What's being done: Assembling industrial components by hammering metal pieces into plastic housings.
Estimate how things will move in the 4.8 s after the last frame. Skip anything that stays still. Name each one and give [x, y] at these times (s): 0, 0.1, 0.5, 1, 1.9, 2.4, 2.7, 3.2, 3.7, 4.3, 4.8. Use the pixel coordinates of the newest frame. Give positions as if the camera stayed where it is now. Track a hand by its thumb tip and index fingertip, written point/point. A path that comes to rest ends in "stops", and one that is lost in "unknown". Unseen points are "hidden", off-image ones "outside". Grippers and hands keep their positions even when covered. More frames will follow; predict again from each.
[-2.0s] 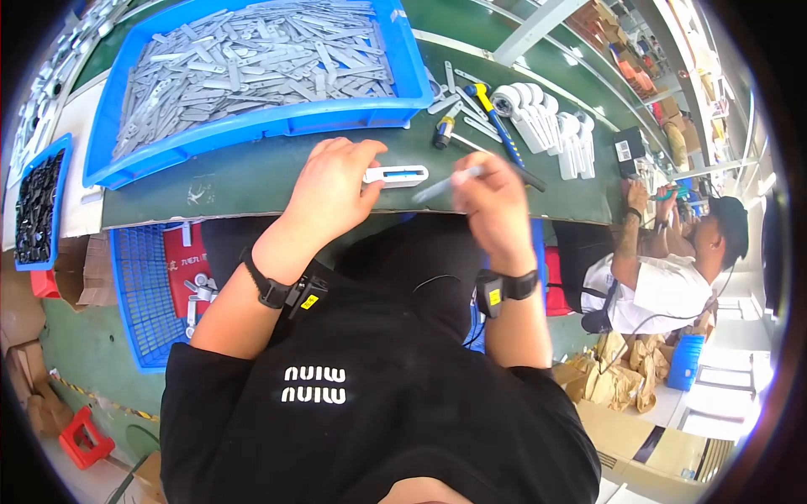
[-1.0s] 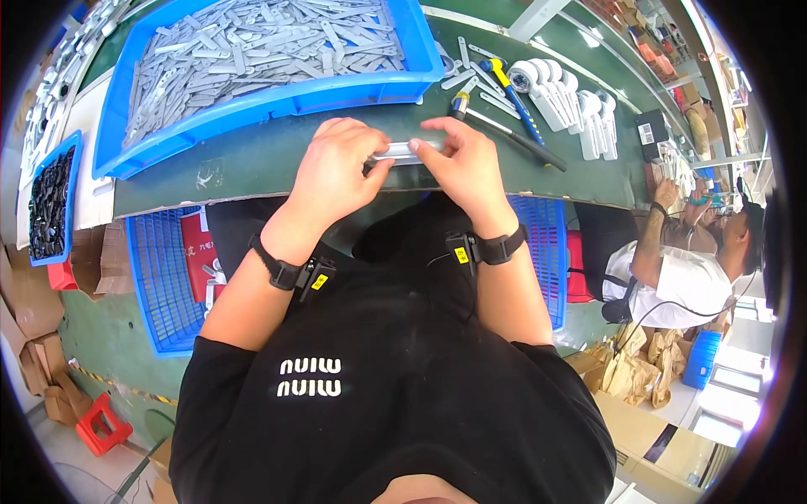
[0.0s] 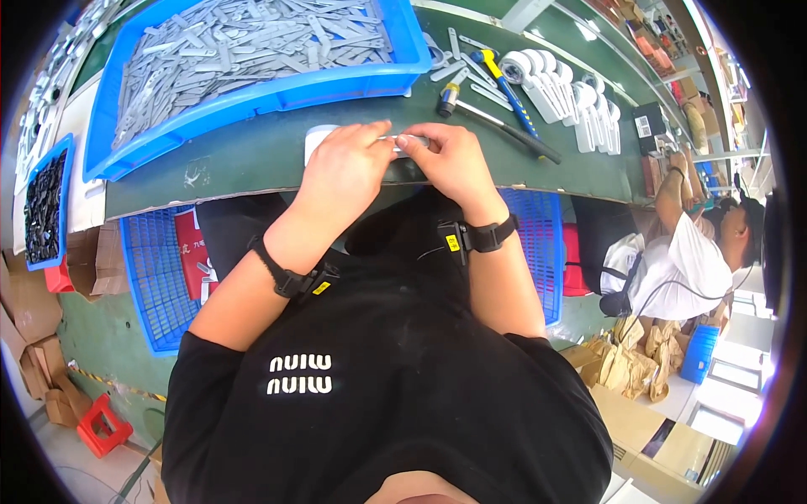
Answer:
white plastic handle housing: [359, 144] [360, 145] [378, 147] [372, 147] [371, 145] [400, 154] [397, 145] [396, 127] stops
gray flat insert strip: [395, 141] [398, 141] [403, 144] [404, 144] [405, 142] [376, 153] [376, 142] [378, 130] [378, 132] [363, 140] [357, 139]
black-handled mallet with yellow and black head: [494, 122] [494, 122] [490, 122] [482, 154] [501, 165] [485, 174] [442, 168] [432, 153] [427, 141] [411, 148] [412, 151]
left hand: [389, 157]/[386, 147] [388, 158]/[384, 149] [385, 155]/[383, 150] [385, 158]/[381, 153] [384, 157]/[388, 144] [345, 176]/[368, 167] [361, 156]/[362, 139] [367, 150]/[364, 136] [369, 148]/[365, 137] [370, 149]/[359, 133] [370, 147]/[356, 123]
right hand: [400, 144]/[407, 138] [407, 145]/[415, 139] [499, 133]/[499, 124] [493, 196]/[496, 145] [482, 199]/[505, 153] [475, 206]/[473, 167] [446, 207]/[448, 158] [449, 193]/[442, 146] [448, 182]/[447, 129] [437, 189]/[419, 142] [431, 190]/[419, 145]

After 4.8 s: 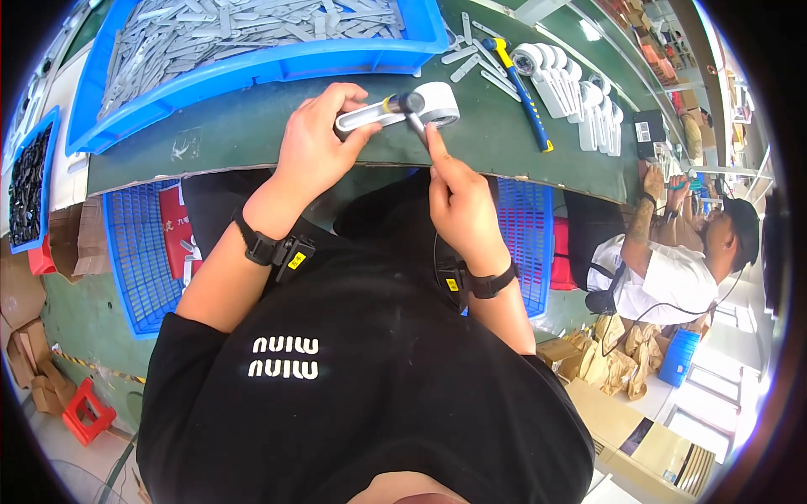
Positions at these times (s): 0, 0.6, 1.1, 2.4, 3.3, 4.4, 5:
white plastic handle housing: [401, 111] [405, 106] [401, 111] [401, 111] [194, 272] hidden hidden
gray flat insert strip: [363, 116] [358, 115] [385, 111] [376, 114] hidden hidden hidden
black-handled mallet with yellow and black head: [421, 132] [403, 136] [386, 137] [498, 128] [569, 97] [445, 115] [482, 117]
left hand: [375, 125]/[363, 99] [375, 127]/[360, 92] [375, 129]/[347, 77] [371, 129]/[362, 112] [186, 286]/[189, 293] [194, 56]/[202, 38] [249, 7]/[247, 8]
right hand: [436, 174]/[429, 126] [426, 182]/[409, 134] [420, 173]/[408, 123] [473, 158]/[483, 121] [551, 104]/[566, 98] [443, 137]/[438, 111] [457, 136]/[453, 113]

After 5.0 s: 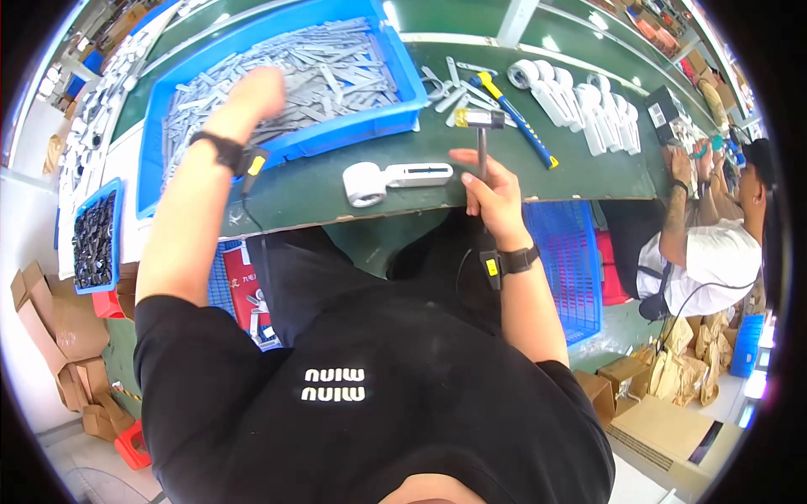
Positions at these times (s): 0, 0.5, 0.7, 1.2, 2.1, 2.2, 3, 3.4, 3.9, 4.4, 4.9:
black-handled mallet with yellow and black head: [483, 155] [494, 152] [493, 145] [474, 144] [459, 152] [459, 150] [538, 192] [502, 178] [502, 199] [491, 187] [479, 172]
white plastic handle housing: [393, 179] [409, 178] [405, 176] [401, 177] [400, 176] [398, 176] [405, 178] [405, 177] [408, 184] [439, 156] [441, 158]
gray flat insert strip: hidden [426, 171] [428, 172] [421, 173] [437, 171] [437, 172] [444, 175] [444, 174] [454, 206] [429, 160] [431, 162]
left hand: [275, 92]/[274, 92] [401, 195]/[391, 190] [414, 187]/[403, 163] [409, 181]/[400, 157] [423, 186]/[424, 174] [424, 185]/[424, 175] [422, 183]/[424, 182] [423, 183]/[424, 182] [429, 202]/[443, 187] [424, 181]/[422, 161] [423, 176]/[417, 167]
right hand: [465, 177]/[458, 157] [455, 168]/[448, 164] [458, 162]/[457, 166] [446, 164]/[448, 171] [445, 168]/[446, 172] [445, 168]/[446, 172] [521, 225]/[525, 185] [498, 220]/[495, 181] [504, 227]/[504, 191] [494, 216]/[492, 180] [495, 200]/[490, 160]

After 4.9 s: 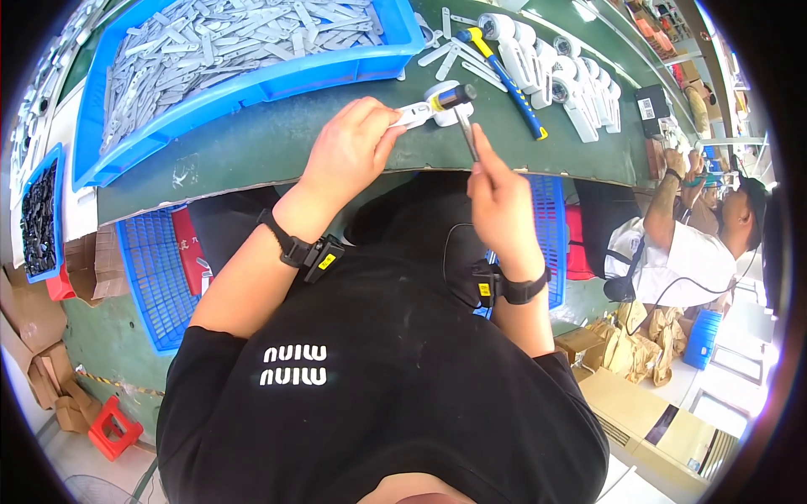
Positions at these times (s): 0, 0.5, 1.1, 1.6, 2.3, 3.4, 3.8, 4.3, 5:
black-handled mallet with yellow and black head: [468, 132] [515, 141] [472, 143] [416, 146] [444, 131] [487, 130] [476, 100] [475, 98] [453, 109]
white plastic handle housing: [421, 111] [422, 112] [415, 116] [417, 114] [419, 115] [345, 137] [367, 137] stops
gray flat insert strip: [410, 115] [403, 118] [395, 120] [378, 125] [390, 121] [389, 72] [389, 54] hidden hidden
left hand: [400, 131]/[392, 120] [396, 134]/[394, 115] [397, 134]/[392, 101] [391, 132]/[378, 88] [397, 136]/[384, 102] [391, 156]/[402, 130] [362, 60]/[362, 43] [260, 19]/[260, 17] [384, 141]/[376, 134]
right hand: [483, 165]/[482, 120] [494, 174]/[506, 128] [466, 177]/[463, 133] [429, 188]/[419, 143] [460, 170]/[461, 129] [476, 157]/[477, 124] [463, 124]/[456, 105] [458, 123]/[451, 107] [419, 134]/[406, 119]

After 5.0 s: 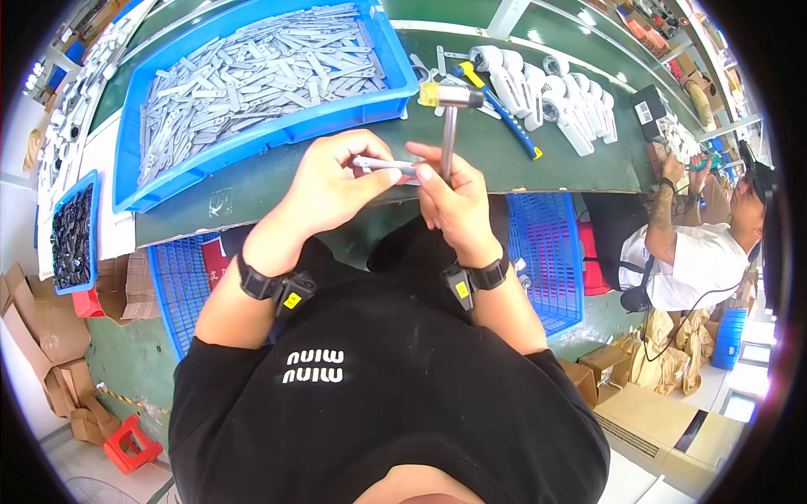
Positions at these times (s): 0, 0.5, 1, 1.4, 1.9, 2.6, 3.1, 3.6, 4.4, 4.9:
black-handled mallet with yellow and black head: [448, 141] [440, 134] [430, 137] [425, 146] [426, 147] [459, 189] [476, 175] [501, 185] [479, 193] [475, 195]
white plastic handle housing: [391, 175] [374, 172] [377, 171] [378, 170] [367, 163] [371, 166] [371, 166] [372, 167] [375, 167] [366, 168]
gray flat insert strip: [385, 164] [391, 164] [394, 164] [395, 165] [405, 163] [413, 166] [414, 168] [413, 167] [417, 174] [375, 192]
left hand: [391, 174]/[384, 168] [383, 175]/[377, 150] [384, 176]/[373, 164] [383, 176]/[371, 167] [399, 179]/[397, 165] [399, 175]/[392, 172] [399, 175]/[393, 171] [397, 175]/[392, 169] [385, 179]/[410, 161] [391, 205]/[386, 181]
right hand: [420, 165]/[409, 154] [417, 156]/[419, 168] [414, 163]/[420, 164] [414, 162]/[421, 163] [413, 161]/[419, 165] [476, 223]/[471, 183] [472, 217]/[473, 178] [474, 210]/[483, 167] [462, 229]/[488, 180] [457, 227]/[469, 194]

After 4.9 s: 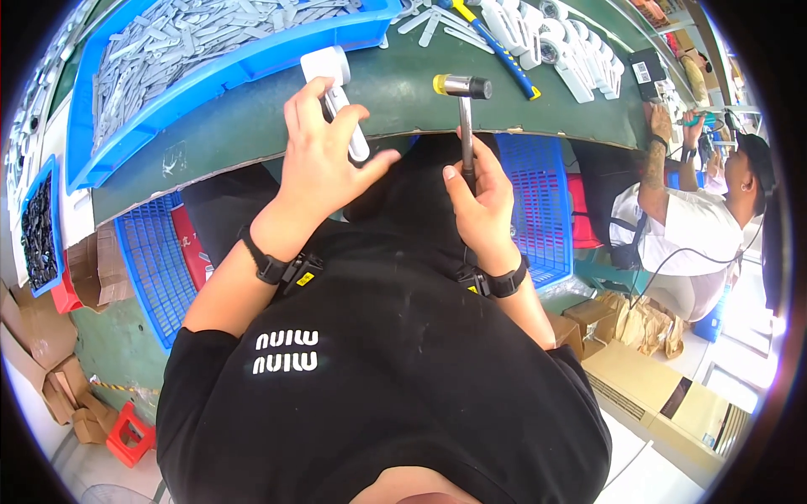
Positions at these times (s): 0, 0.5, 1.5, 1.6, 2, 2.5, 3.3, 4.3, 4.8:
black-handled mallet with yellow and black head: [467, 132] [435, 125] [503, 106] [429, 114] [457, 89] [427, 110] [412, 116] [402, 131] [409, 114]
white plastic handle housing: [338, 101] [377, 97] [387, 95] [383, 94] [385, 94] [384, 96] [376, 97] [381, 101] [383, 100]
gray flat insert strip: [349, 130] [348, 106] [365, 99] [364, 97] [365, 98] [363, 99] [345, 106] [340, 112] [352, 109]
left hand: [368, 144]/[363, 116] [354, 116]/[345, 81] [361, 111]/[352, 101] [360, 112]/[353, 101] [361, 112]/[352, 102] [361, 113]/[352, 102] [360, 114]/[338, 89] [350, 124]/[317, 71] [349, 125]/[324, 84]
right hand: [445, 168]/[458, 132] [441, 158]/[440, 111] [469, 142]/[483, 98] [443, 149]/[445, 106] [452, 136]/[453, 94] [445, 145]/[440, 106] [429, 153]/[417, 111] [392, 154]/[378, 111] [416, 154]/[410, 109]

